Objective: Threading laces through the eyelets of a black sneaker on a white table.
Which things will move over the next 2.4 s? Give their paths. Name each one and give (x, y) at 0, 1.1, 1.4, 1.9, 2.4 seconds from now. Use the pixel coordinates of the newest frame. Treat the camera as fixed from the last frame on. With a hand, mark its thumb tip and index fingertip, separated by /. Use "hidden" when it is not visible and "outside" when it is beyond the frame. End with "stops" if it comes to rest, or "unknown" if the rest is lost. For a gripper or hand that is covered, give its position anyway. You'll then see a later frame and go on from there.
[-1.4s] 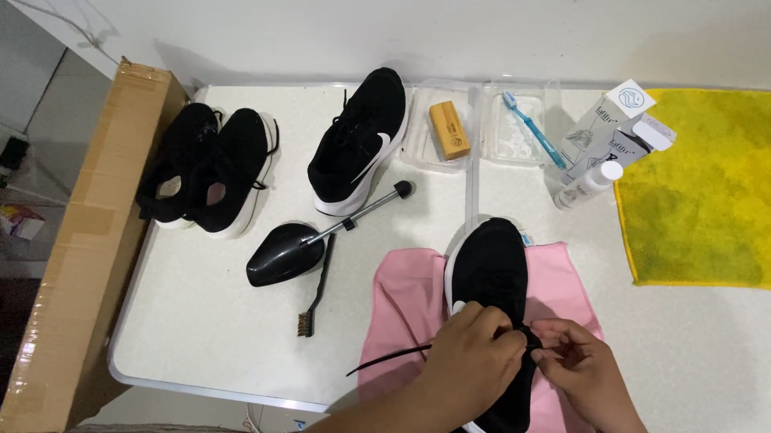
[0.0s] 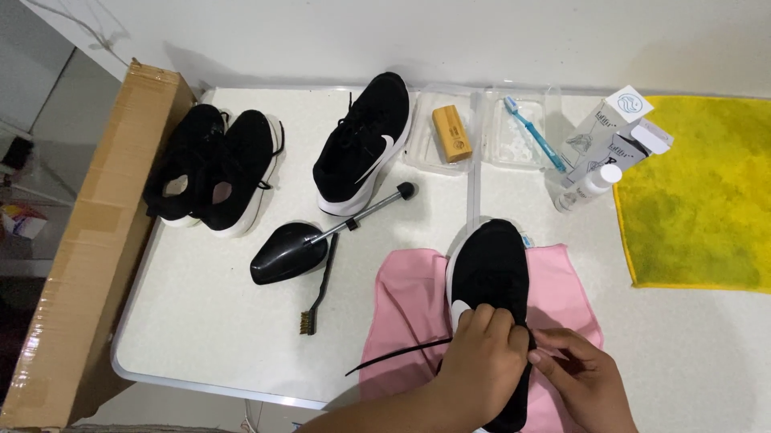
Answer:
right hand: (533, 358)/(531, 338) (539, 360)/(537, 343) (540, 359)/(536, 343) (529, 370)/(536, 358) (527, 353)/(539, 338)

